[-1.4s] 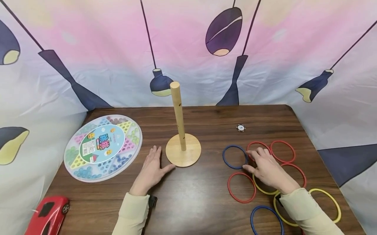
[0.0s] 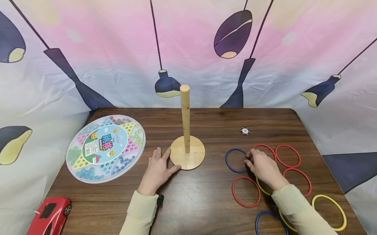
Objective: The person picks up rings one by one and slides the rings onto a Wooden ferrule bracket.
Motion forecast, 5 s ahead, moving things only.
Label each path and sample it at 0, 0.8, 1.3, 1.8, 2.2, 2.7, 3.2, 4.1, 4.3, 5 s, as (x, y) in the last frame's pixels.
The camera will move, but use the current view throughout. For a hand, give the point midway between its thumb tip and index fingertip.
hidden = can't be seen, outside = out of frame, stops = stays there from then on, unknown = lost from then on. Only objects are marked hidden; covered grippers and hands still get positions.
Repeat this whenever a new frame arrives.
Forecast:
blue plastic ring: (238, 161) (237, 162) (235, 162) (234, 156) (230, 152) (226, 144) (225, 127) (216, 113) (208, 109) (200, 104)
right hand: (242, 161) (243, 157) (241, 157) (241, 153) (237, 148) (234, 140) (233, 125) (225, 111) (219, 109) (211, 105)

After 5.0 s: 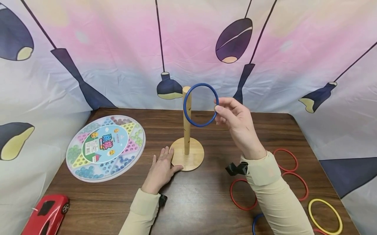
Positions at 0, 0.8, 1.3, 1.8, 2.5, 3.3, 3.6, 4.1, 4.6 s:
blue plastic ring: (201, 105) (191, 104) (187, 115) (186, 131) (189, 143) (190, 150) stops
right hand: (211, 106) (204, 106) (198, 115) (196, 129) (196, 141) (195, 147) stops

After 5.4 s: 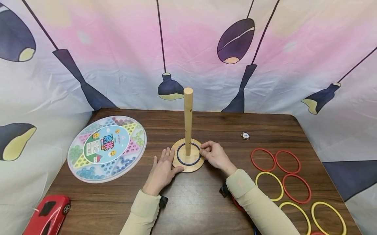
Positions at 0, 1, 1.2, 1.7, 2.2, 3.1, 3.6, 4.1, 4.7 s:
red plastic ring: (245, 196) (245, 196) (245, 196) (245, 196) (245, 196) (246, 196) (244, 196) (239, 192) (231, 175)
right hand: (196, 150) (216, 146) (224, 149) (236, 176) (239, 183) (240, 184) (240, 183) (237, 180) (232, 166)

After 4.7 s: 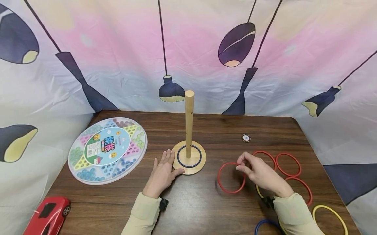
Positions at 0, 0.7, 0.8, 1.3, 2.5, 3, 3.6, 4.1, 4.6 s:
red plastic ring: (232, 178) (217, 157) (217, 154) (213, 137) (192, 104) (189, 108) (185, 118) (185, 132) (190, 148)
right hand: (233, 168) (225, 150) (226, 147) (224, 133) (207, 108) (202, 110) (196, 119) (194, 132) (196, 145)

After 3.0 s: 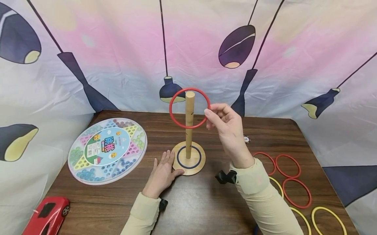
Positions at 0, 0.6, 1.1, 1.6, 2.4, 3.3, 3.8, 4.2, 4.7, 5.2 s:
red plastic ring: (190, 108) (186, 119) (186, 133) (190, 149) (190, 158) stops
right hand: (202, 111) (196, 119) (194, 133) (196, 146) (195, 155) stops

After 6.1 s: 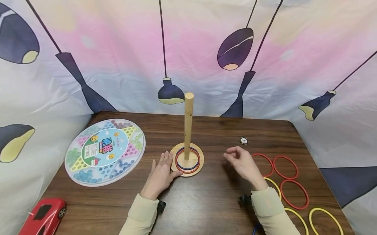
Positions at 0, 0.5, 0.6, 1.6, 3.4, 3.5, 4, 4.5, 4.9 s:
red plastic ring: (261, 166) (261, 166) (261, 166) (261, 165) (257, 167) (257, 166) (257, 165) (258, 161) (254, 153)
right hand: (222, 153) (258, 161) (260, 165) (262, 175) (268, 169) (267, 168) (265, 162) (265, 158) (263, 153)

